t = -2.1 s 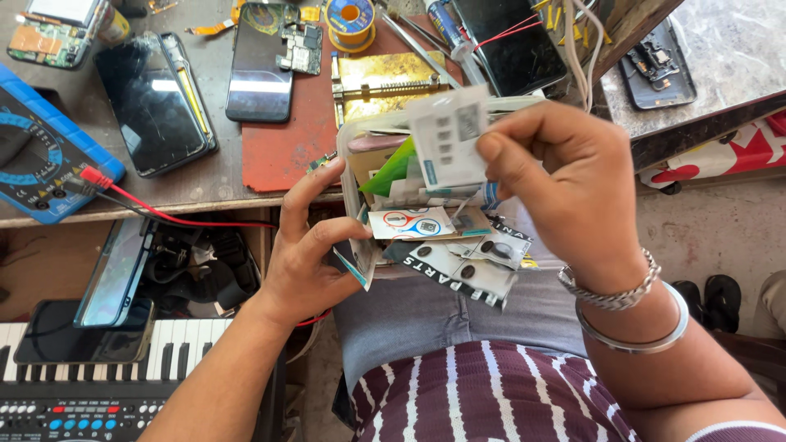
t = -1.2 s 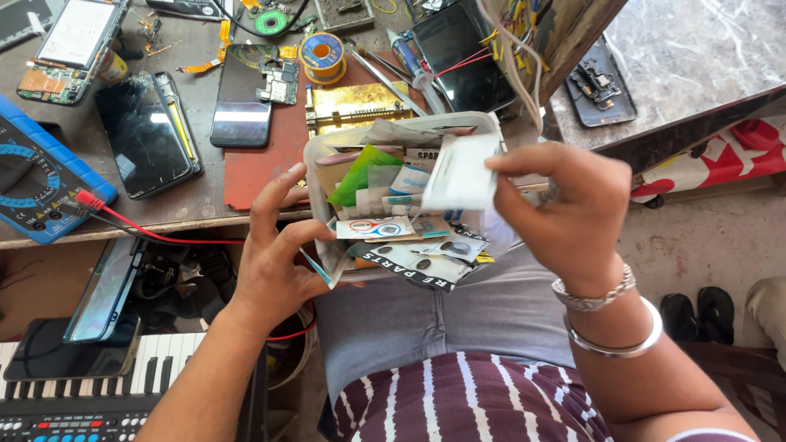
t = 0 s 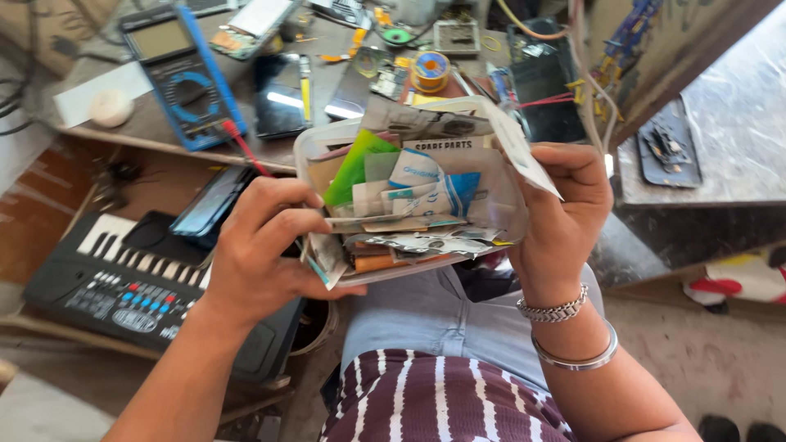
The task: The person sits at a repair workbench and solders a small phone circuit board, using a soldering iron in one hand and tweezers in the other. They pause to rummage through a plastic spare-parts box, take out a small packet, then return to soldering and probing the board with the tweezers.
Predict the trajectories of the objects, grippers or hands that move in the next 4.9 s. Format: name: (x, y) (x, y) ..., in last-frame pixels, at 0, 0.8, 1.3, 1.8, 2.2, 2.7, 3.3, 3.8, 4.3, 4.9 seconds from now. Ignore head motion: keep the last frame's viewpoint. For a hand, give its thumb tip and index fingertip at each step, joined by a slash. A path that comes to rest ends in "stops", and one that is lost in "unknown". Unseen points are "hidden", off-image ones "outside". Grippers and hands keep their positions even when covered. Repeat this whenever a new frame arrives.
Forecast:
clear plastic spare-parts box: (411, 196) (26, 350) outside outside hidden hidden hidden hidden hidden hidden
small white packet of connectors: (521, 150) (316, 123) (288, 178) (327, 168) (400, 161) (414, 200) (412, 212) (396, 247) (401, 236) (405, 234)
left hand: (358, 284)/(320, 225) outside outside outside (376, 182)/(372, 160) (400, 219)/(397, 205) (404, 226)/(406, 205) (383, 221)/(421, 211) (408, 232)/(406, 207) (413, 232)/(418, 212)
right hand: (523, 164)/(535, 160) (329, 155)/(329, 143) (300, 190)/(304, 186) (346, 179)/(341, 177) (422, 175)/(420, 178) (451, 193)/(455, 168) (454, 188)/(456, 180) (449, 220)/(452, 213) (451, 205)/(443, 189) (438, 210)/(439, 194)

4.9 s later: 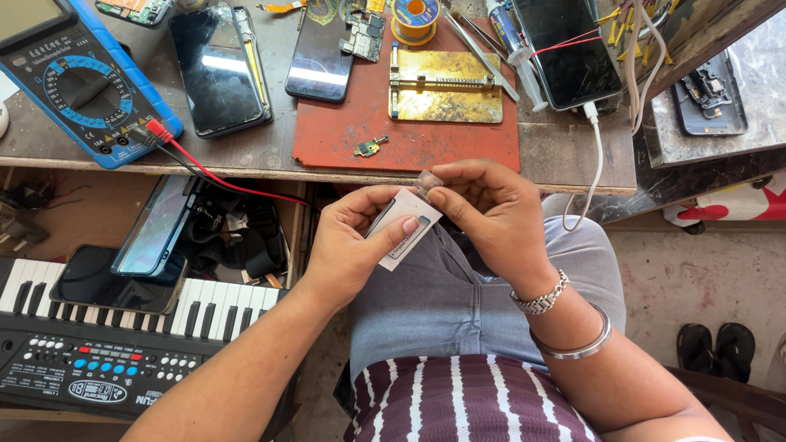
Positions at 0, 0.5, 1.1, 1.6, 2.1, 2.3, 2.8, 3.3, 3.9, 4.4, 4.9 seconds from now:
small white packet of connectors: (403, 227) (406, 225) (400, 229) (400, 229) (397, 225) (398, 225) (379, 216) (388, 205) (401, 216) (381, 179) outside
left hand: (413, 224)/(414, 197) (413, 224)/(413, 198) (407, 220)/(407, 197) (407, 219)/(406, 197) (404, 213)/(404, 187) (398, 209)/(404, 187) (377, 192)/(375, 179) (400, 212)/(401, 197) (395, 205)/(399, 178) (364, 169)/(370, 154) outside
right hand: (440, 194)/(438, 173) (434, 192)/(439, 180) (428, 197)/(430, 194) (425, 204)/(430, 194) (419, 213)/(424, 202) (417, 213)/(418, 201) (460, 195)/(443, 186) (446, 199)/(412, 190) (432, 198)/(428, 189) (447, 125)/(432, 115) (358, 131)/(350, 122)

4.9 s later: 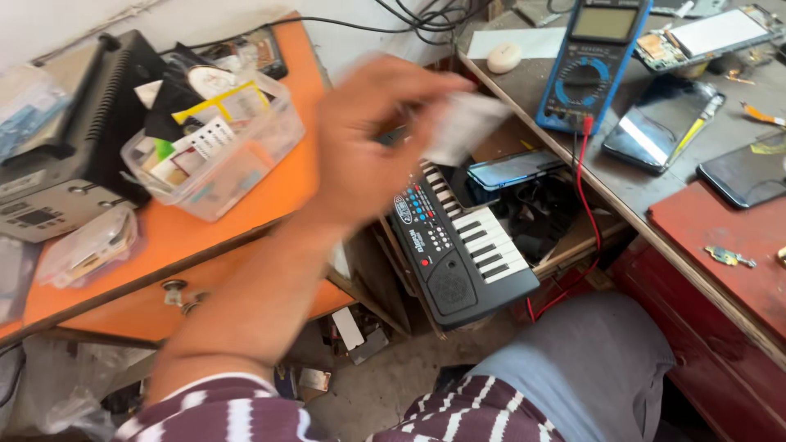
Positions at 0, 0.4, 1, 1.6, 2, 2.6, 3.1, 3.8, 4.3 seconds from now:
small white packet of connectors: (464, 126) (227, 120) hidden hidden hidden hidden hidden hidden hidden
small green phone circuit board: (729, 257) (729, 257) (729, 257) (729, 257) (743, 275) (737, 279) (738, 278) (747, 287) (772, 294)
left hand: (440, 104)/(452, 91) (215, 93)/(218, 80) (531, 200)/(554, 186) (757, 256)/(733, 248) (722, 278)/(747, 251) (726, 286)/(746, 260) (729, 285)/(750, 256) (739, 303)/(755, 260) (764, 323)/outside
right hand: (727, 256)/(727, 245) (728, 254)/(713, 239) outside outside outside outside outside outside outside

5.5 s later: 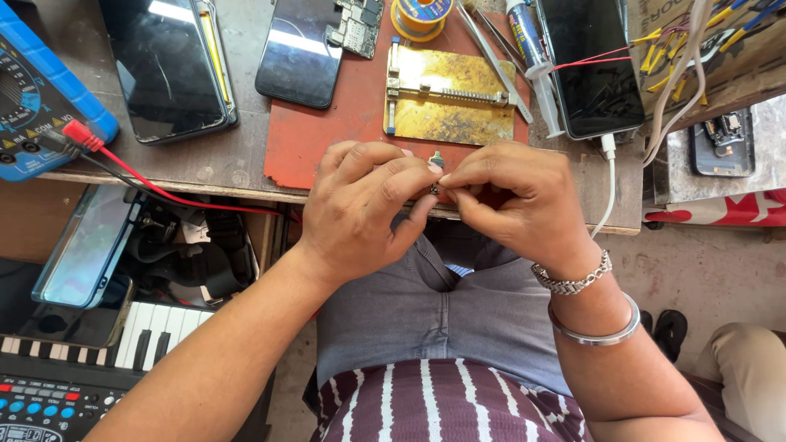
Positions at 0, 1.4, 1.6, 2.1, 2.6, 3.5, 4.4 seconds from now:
small green phone circuit board: (436, 169) (435, 172) (436, 172) (436, 172) (437, 172) (437, 184) (419, 178)
left hand: (430, 194)/(433, 165) (431, 196)/(433, 162) (431, 195)/(435, 164) (430, 195)/(435, 165) (432, 195)/(435, 164) (409, 182)/(447, 149) (429, 187)/(429, 146)
right hand: (458, 190)/(451, 177) (463, 196)/(449, 183) (462, 197)/(447, 183) (462, 196)/(450, 184) (458, 197)/(447, 184) (472, 172)/(466, 164) (470, 169)/(467, 160)

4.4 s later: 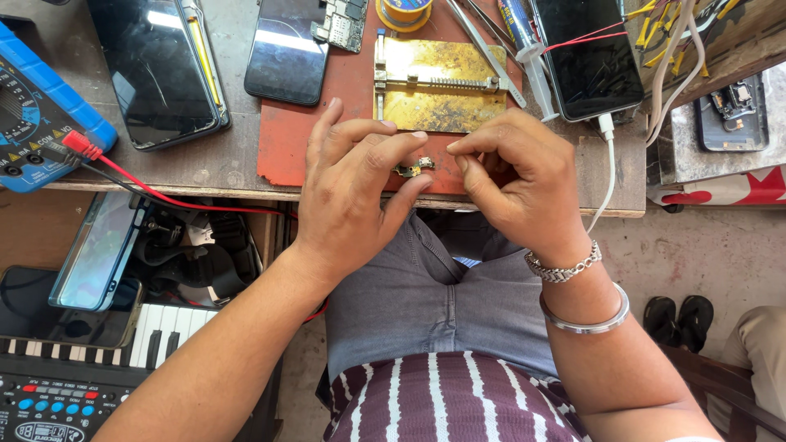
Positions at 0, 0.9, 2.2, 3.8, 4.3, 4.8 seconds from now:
metal tweezers: (488, 54) (475, 32) (493, 182) (332, 166) (291, 153) (348, 155)
grey soldering iron: hidden hidden hidden outside (559, 163) (554, 162)
left hand: (424, 177)/(419, 136) (416, 179)/(424, 167) (398, 167)/(393, 157) (357, 163)/(363, 144) (326, 159)/(334, 161) (410, 172)/(373, 142)
right hand: (465, 157)/(460, 148) (502, 82)/(514, 54) (506, 162)/(500, 136) outside (548, 141)/(533, 96) (531, 138)/(522, 97)

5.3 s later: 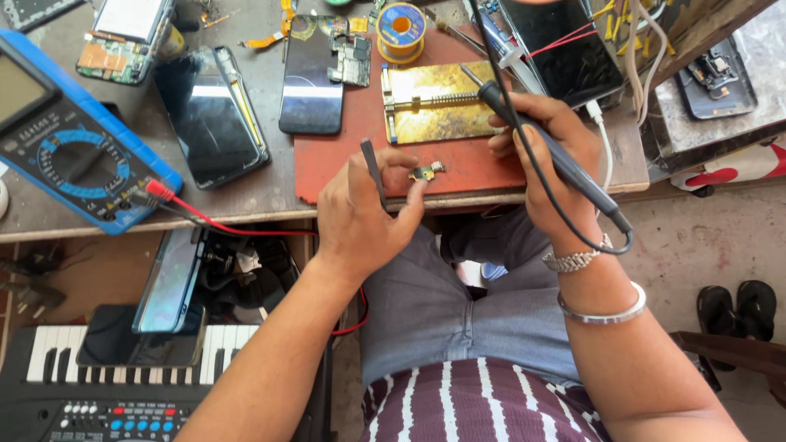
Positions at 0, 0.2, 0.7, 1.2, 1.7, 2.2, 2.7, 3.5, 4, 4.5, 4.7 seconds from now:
small green phone circuit board: (425, 173) (423, 173) (424, 170) (426, 172) (379, 146) (373, 171) stops
tiny metal charging connector: (437, 167) (436, 168) (437, 167) (436, 164) (389, 140) (385, 167) stops
metal tweezers: (375, 174) (371, 184) (374, 196) (365, 169) (303, 161) (323, 190) (284, 180) (337, 195) stops
grey soldering iron: (549, 150) (550, 155) (539, 160) (535, 156) (533, 159) (539, 168) (537, 183) (524, 195) (520, 195) (516, 194) (512, 188)
left hand: (420, 182)/(386, 152) (422, 191)/(386, 159) (424, 193)/(385, 171) (419, 181)/(366, 134) (373, 165)/(325, 133) (372, 190)/(319, 147) (331, 187)/(312, 175) (369, 183)/(361, 176) stops
right hand: (522, 124)/(511, 98) (525, 134)/(514, 109) (514, 146)/(504, 121) (500, 135)/(490, 108) (500, 139)/(490, 109) (500, 159)/(507, 127) (489, 175)/(491, 138) (462, 184)/(467, 160) (458, 187)/(461, 163) (453, 183)/(458, 162) (449, 182)/(455, 160)

